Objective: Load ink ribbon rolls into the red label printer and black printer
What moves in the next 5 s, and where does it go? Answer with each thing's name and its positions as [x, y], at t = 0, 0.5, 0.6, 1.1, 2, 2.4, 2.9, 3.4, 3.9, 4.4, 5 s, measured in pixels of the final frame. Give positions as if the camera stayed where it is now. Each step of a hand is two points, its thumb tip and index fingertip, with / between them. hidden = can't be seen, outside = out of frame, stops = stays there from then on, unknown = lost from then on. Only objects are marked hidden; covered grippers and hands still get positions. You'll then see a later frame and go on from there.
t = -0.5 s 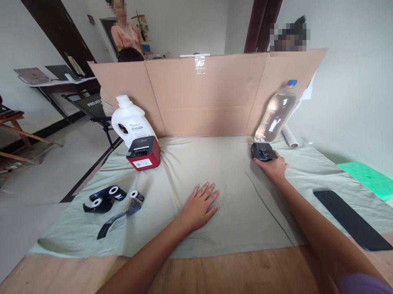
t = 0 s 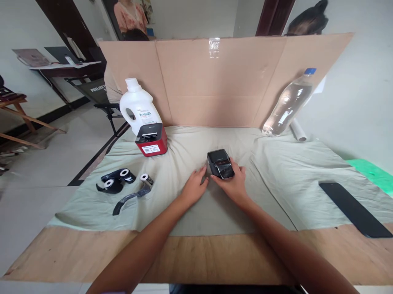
black printer: [220, 164] [225, 166] [224, 168] [225, 168] [224, 167] [224, 167] [224, 167] [224, 170] [223, 167] [223, 168] [226, 151]
black ink ribbon roll with white core: [147, 180] [147, 180] [147, 180] [147, 180] [147, 180] [147, 180] [147, 180] [147, 180] [146, 181] [145, 182] [211, 176]
black ink ribbon roll with white core: hidden hidden hidden hidden hidden hidden hidden [226, 149] [172, 155] stops
left hand: [207, 178]/[207, 165] [212, 172]/[216, 159] [211, 173]/[215, 160] [211, 180]/[214, 160] [218, 174]/[211, 159] [217, 171]/[213, 156] [219, 156]/[220, 152] [220, 155]/[225, 150] [172, 158]/[170, 154] [149, 176]/[145, 175] [212, 173]/[210, 162]
right hand: [213, 174]/[228, 157] [217, 177]/[231, 161] [217, 179]/[231, 161] [221, 179]/[231, 161] [220, 178]/[231, 161] [218, 178]/[232, 158] [218, 180]/[232, 159] [219, 180]/[232, 160] [219, 179]/[232, 160] [219, 179]/[232, 160] [214, 164]/[208, 159]

